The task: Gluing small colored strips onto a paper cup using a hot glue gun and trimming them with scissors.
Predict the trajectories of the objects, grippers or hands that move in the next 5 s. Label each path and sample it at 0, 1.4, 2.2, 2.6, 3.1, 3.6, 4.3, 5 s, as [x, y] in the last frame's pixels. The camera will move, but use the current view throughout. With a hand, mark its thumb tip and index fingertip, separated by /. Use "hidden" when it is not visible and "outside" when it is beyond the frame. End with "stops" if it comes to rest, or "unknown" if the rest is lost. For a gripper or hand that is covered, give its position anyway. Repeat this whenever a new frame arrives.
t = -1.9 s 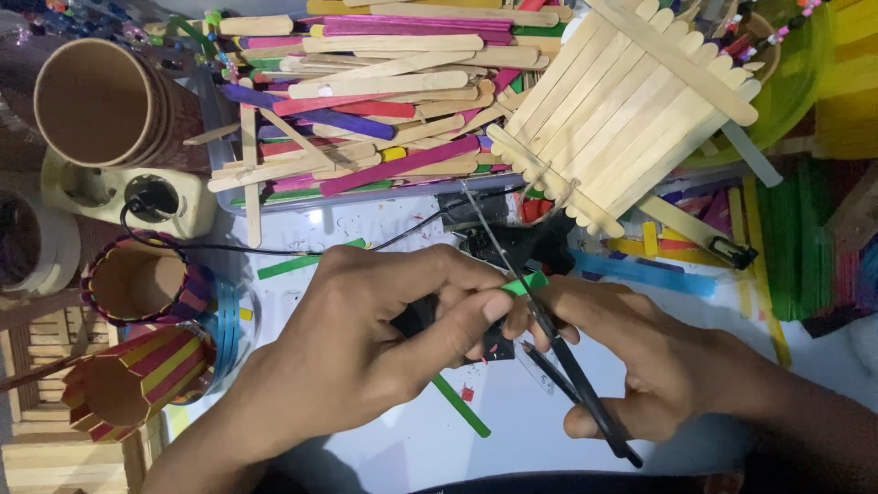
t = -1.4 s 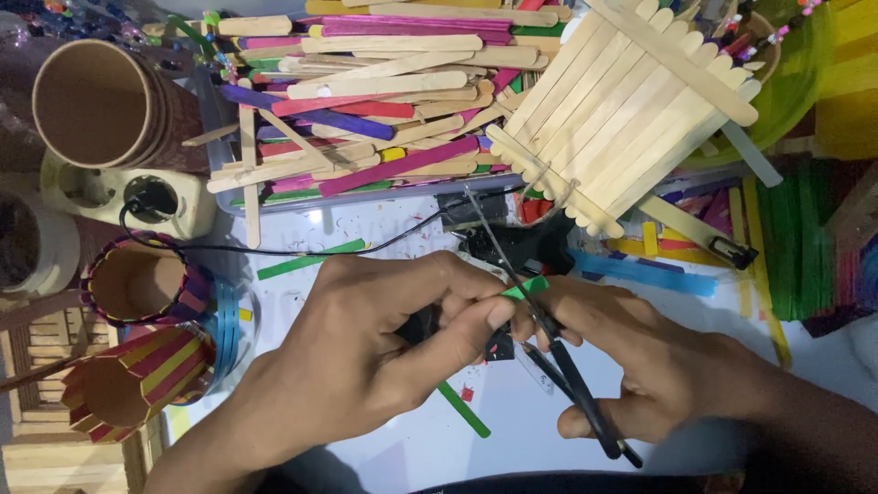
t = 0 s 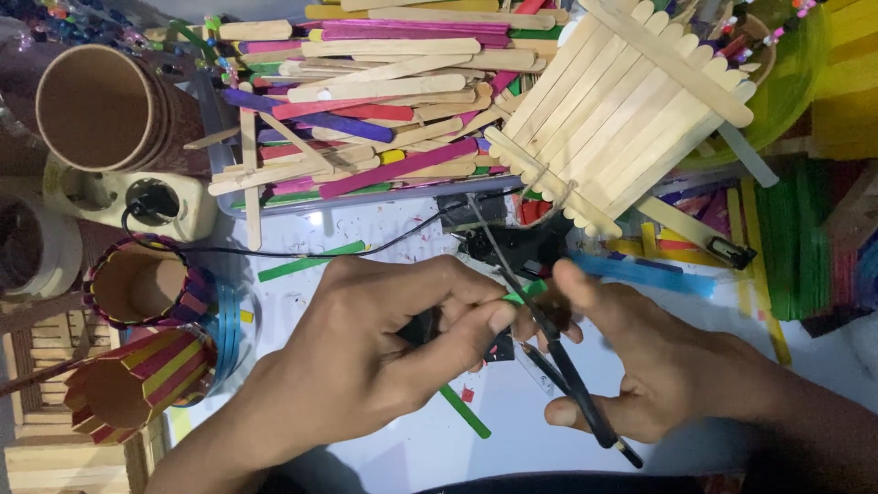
black scissors with red-lined handles: [546, 327] [550, 329] [550, 328] [549, 330] [636, 249] [633, 295] [746, 347] [651, 333]
short green craft stick piece: [521, 294] [528, 303] [529, 307] [530, 316] [536, 301] [552, 329] [549, 338] hidden
tiny green square piece: hidden hidden hidden hidden hidden [576, 261] [527, 300] [563, 343]
left hand: [504, 318]/[518, 322] [514, 323]/[529, 326] [514, 322]/[527, 318] [517, 330]/[531, 331] [506, 315]/[537, 286] [547, 352]/[557, 285] [509, 308]/[516, 318] [542, 355]/[549, 342]
right hand: [567, 412]/[580, 274] [551, 422]/[564, 277] [548, 420]/[576, 288] [543, 414]/[560, 296] [658, 220]/[591, 319] [665, 317]/[580, 298] [722, 379]/[681, 333] [600, 392]/[585, 324]

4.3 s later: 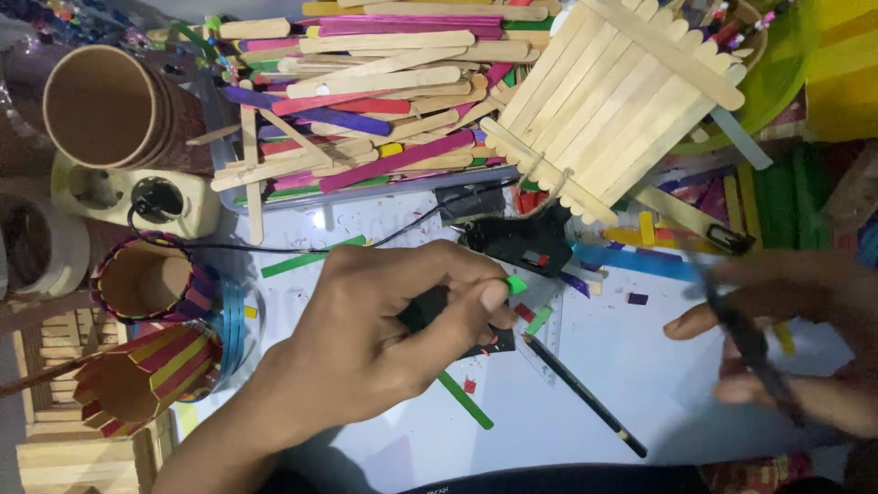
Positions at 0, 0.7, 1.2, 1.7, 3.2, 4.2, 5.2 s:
black scissors with red-lined handles: [741, 333] [617, 316] stops
tiny green square piece: [516, 284] [552, 326] hidden hidden [497, 326] hidden hidden
left hand: [498, 291]/[507, 303] [532, 337]/[540, 326] [455, 295]/[444, 307] [423, 304]/[452, 302] [435, 307]/[457, 294] [456, 335]/[464, 284] [453, 331]/[460, 284]
right hand: [719, 367]/[678, 323] [595, 379]/[579, 313] [512, 321]/[515, 327] [505, 303]/[506, 329] [507, 329]/[492, 326] [497, 320]/[483, 307] [504, 308]/[490, 312]

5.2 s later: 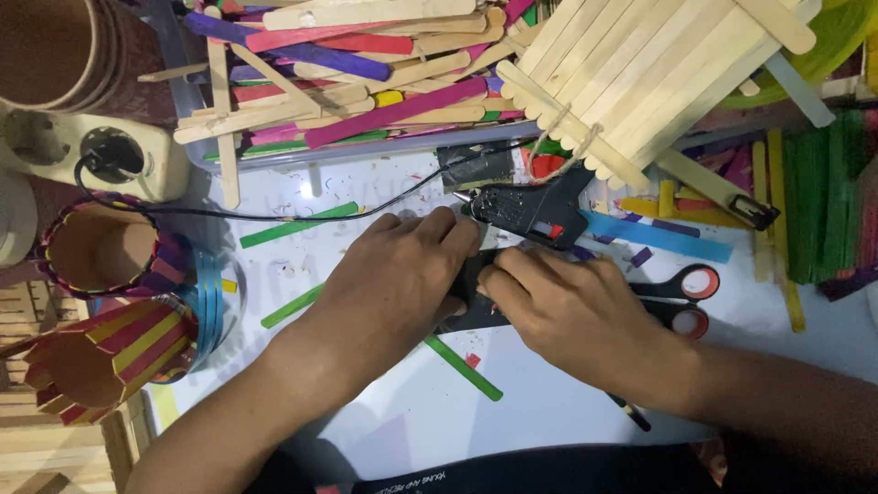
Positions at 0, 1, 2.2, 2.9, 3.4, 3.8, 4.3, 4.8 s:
tiny green square piece: hidden hidden hidden hidden hidden hidden [505, 302] [536, 296]
right hand: [513, 280]/[498, 285] [517, 266]/[520, 289] [503, 275]/[520, 307] [486, 272]/[515, 307] [490, 277]/[516, 310] [491, 275]/[514, 307] [510, 302]/[507, 310] [498, 288]/[513, 296]

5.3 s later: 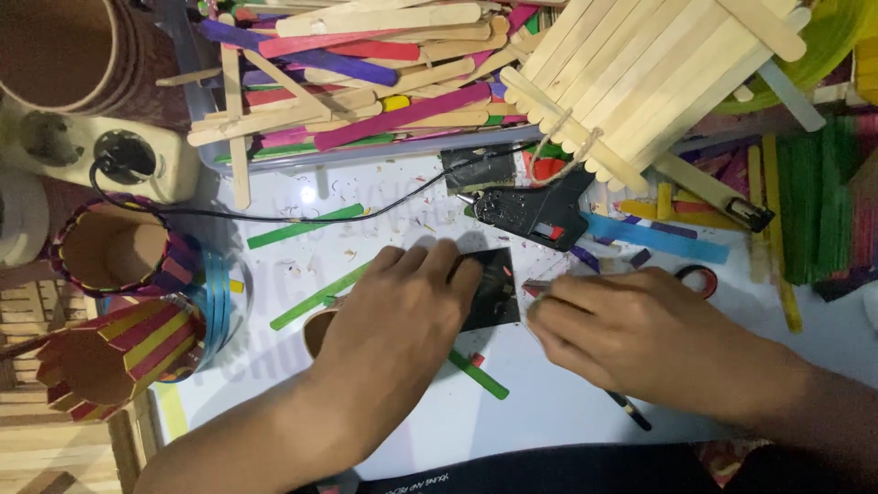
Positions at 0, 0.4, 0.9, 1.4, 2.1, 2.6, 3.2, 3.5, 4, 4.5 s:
tiny green square piece: [558, 306] [575, 315] [592, 324] stops
black hot glue gun: [534, 211] [534, 211] [524, 216] [530, 241] [573, 288] [633, 311] [735, 341] [731, 319] [712, 352] [698, 365]
red printed paper cup: [324, 332] [324, 332] [361, 348] [365, 351] [361, 326] [360, 316] [526, 235] [526, 212] [544, 211] [531, 225]
left hand: [435, 302]/[458, 293] [385, 299]/[388, 296] [390, 277]/[367, 265] [388, 291]/[363, 285] [396, 383]/[373, 368] [360, 376]/[341, 359] [522, 232]/[509, 232] [534, 212]/[536, 227] [529, 248]/[538, 225] [531, 264]/[530, 255]
right hand: [551, 319]/[553, 325] [590, 330]/[597, 324] [615, 202]/[533, 184] [565, 238]/[523, 225] [594, 266]/[567, 270] [617, 236]/[552, 262] [701, 381]/[622, 299] [700, 342]/[658, 237] [670, 368]/[657, 279] [651, 380]/[656, 291]

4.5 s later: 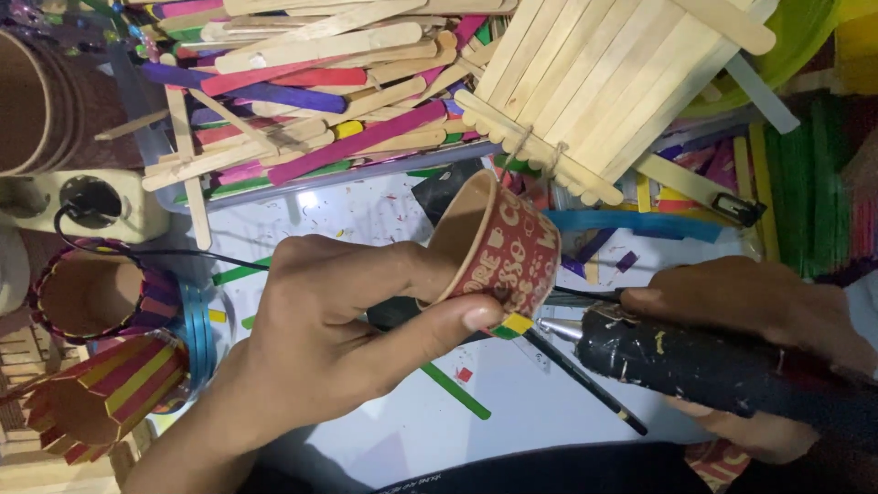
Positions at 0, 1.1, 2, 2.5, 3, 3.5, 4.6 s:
black hot glue gun: [700, 366] [687, 398] [684, 404] [640, 412] [607, 412] [548, 388] [526, 321]
red printed paper cup: [497, 252] [517, 269] [514, 275] [505, 287] [490, 294] [311, 218] [401, 227]
left hand: [483, 310]/[485, 296] [488, 333]/[497, 308] [484, 339]/[491, 311] [490, 333]/[493, 314] [480, 338]/[477, 323] [289, 271]/[272, 251] [334, 313]/[311, 287]
right hand: [651, 383]/[651, 293] [645, 370]/[622, 303] [678, 418]/[645, 316] [625, 365]/[627, 337] [621, 371]/[608, 366] [597, 364]/[552, 334] [465, 398]/[472, 390]

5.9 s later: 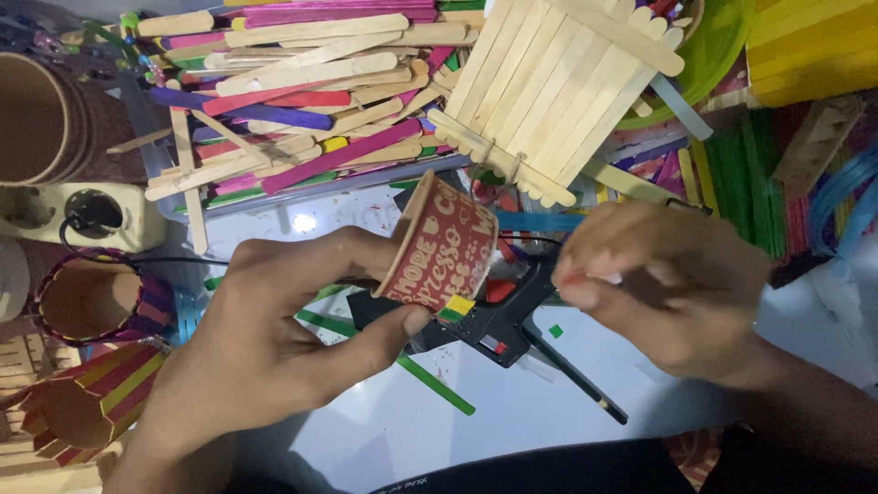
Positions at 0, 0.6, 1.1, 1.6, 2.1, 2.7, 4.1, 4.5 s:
red printed paper cup: [442, 247] [122, 108] [356, 222] [422, 227] [440, 234] [443, 238] [475, 255] [485, 263]
tiny red square piece: [572, 280] [560, 290] [550, 299] [549, 280] [538, 287] [534, 295] [539, 307] [529, 313]
left hand: [423, 315]/[427, 276] [265, 228]/[203, 200] [345, 300]/[325, 264] [409, 296]/[400, 256] [430, 299]/[426, 260] [434, 299]/[433, 266] [469, 323]/[453, 295] [477, 333]/[460, 306]
right hand: [556, 297]/[582, 276] [509, 372]/[494, 355] [553, 311]/[542, 289] [561, 280]/[534, 265] [537, 301]/[554, 267] [535, 302]/[544, 279] [527, 323]/[549, 293] [519, 328]/[538, 292]

